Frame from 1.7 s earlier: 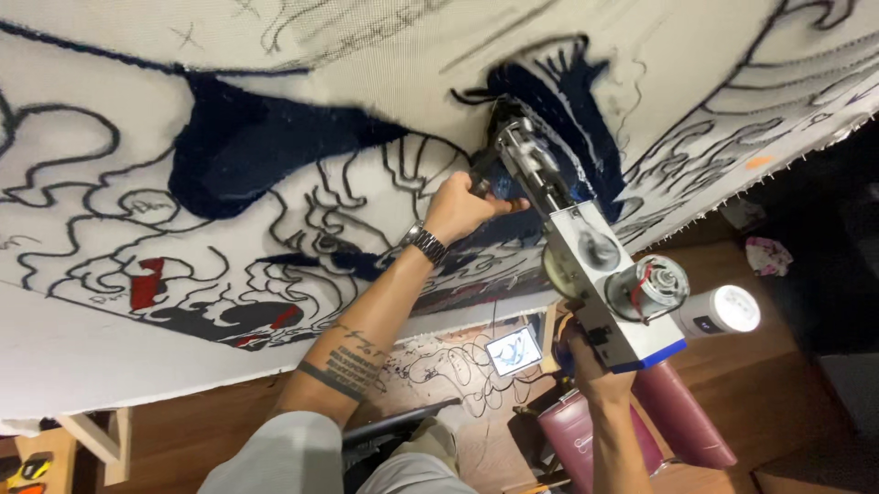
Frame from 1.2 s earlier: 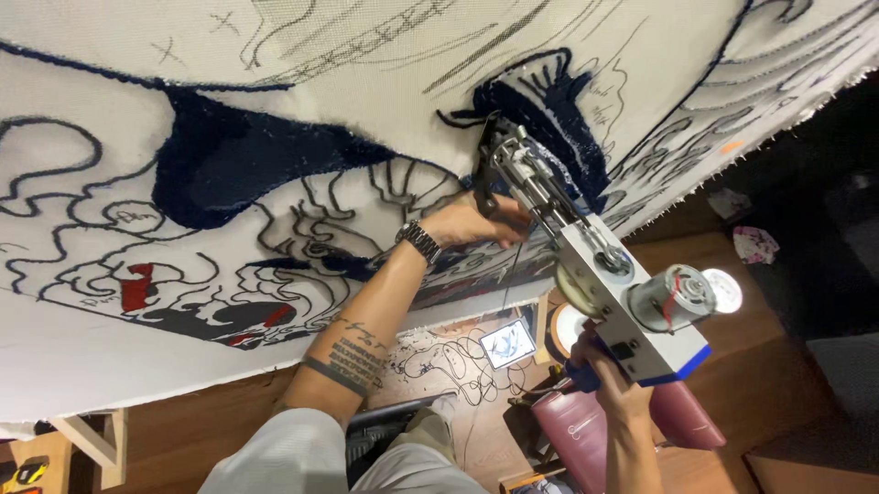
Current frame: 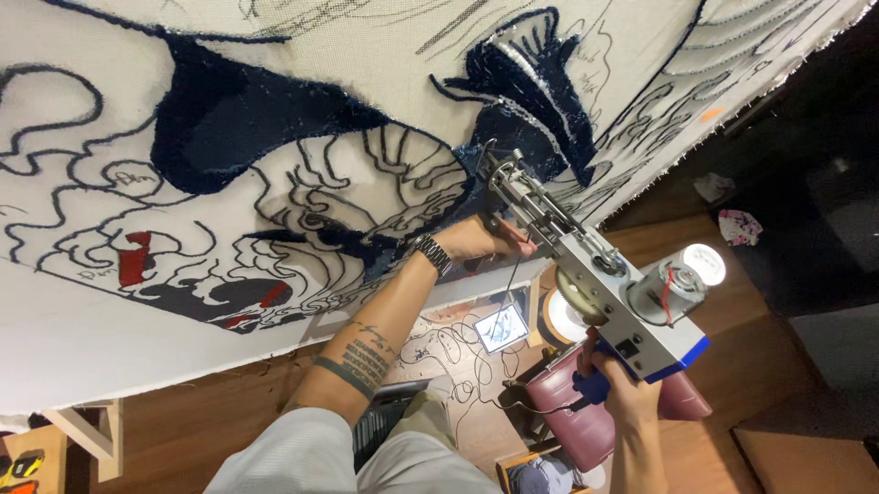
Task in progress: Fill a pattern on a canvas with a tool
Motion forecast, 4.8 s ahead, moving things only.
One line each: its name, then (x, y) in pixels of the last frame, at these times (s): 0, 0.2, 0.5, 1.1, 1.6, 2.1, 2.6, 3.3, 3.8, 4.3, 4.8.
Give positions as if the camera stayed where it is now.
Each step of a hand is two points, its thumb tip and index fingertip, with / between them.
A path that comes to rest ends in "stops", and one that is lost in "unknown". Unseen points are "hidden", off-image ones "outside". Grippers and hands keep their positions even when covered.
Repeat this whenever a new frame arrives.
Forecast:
silver and blue tufting gun: (602, 274) (595, 271) (588, 266) (568, 246) (545, 247) (548, 237) (559, 229) (573, 218) (594, 230) (633, 292) (615, 282)
left hand: (529, 254)/(531, 247) (525, 252)/(528, 246) (520, 249)/(523, 241) (511, 217)/(507, 216) (501, 207)/(495, 210) (498, 199)/(491, 203) (508, 189)/(509, 192) (517, 174)/(513, 178) (525, 193)/(532, 194) (555, 248)/(560, 248) (545, 253)/(548, 248)
right hand: (596, 353)/(599, 327) (592, 348)/(590, 327) (586, 340)/(583, 320) (561, 312)/(560, 302) (536, 306)/(540, 299) (537, 304)/(535, 301) (539, 294)/(538, 276) (557, 293)/(556, 275) (579, 308)/(579, 286) (621, 372)/(627, 335) (605, 363)/(604, 339)

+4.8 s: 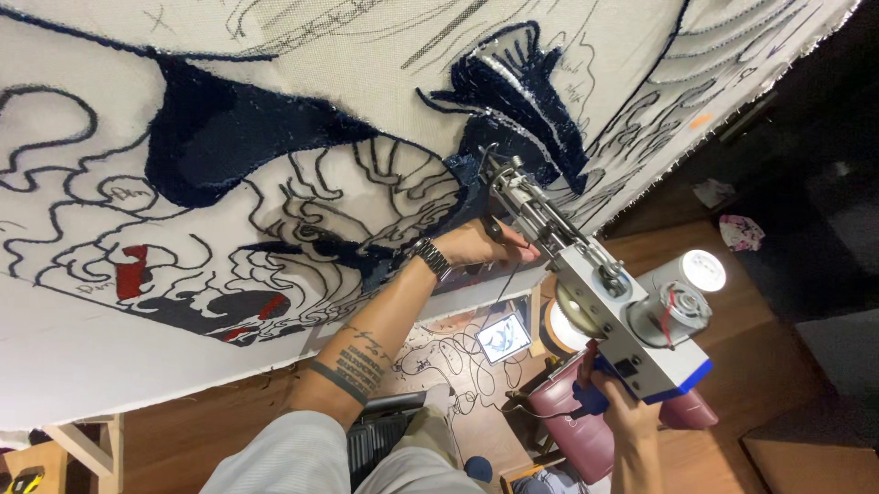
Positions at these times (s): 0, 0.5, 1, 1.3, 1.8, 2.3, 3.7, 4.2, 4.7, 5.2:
silver and blue tufting gun: (604, 285) (583, 267) (559, 247) (542, 237) (552, 231) (565, 227) (625, 288) (602, 282) (579, 273) (569, 267)
left hand: (533, 258)/(537, 253) (518, 244)/(522, 242) (510, 216)/(504, 226) (498, 202)/(485, 204) (499, 195)/(493, 200) (506, 188)/(491, 200) (501, 199)/(476, 134) (464, 151)/(459, 139) (451, 135)/(452, 137) (451, 135)/(450, 139)
right hand: (596, 368)/(595, 343) (582, 348)/(583, 321) (554, 322)/(557, 308) (533, 307)/(534, 309) (531, 297)/(531, 277) (548, 299)/(552, 307) (617, 373)/(616, 342) (595, 366)/(591, 337) (574, 354)/(573, 329) (566, 348)/(567, 323)

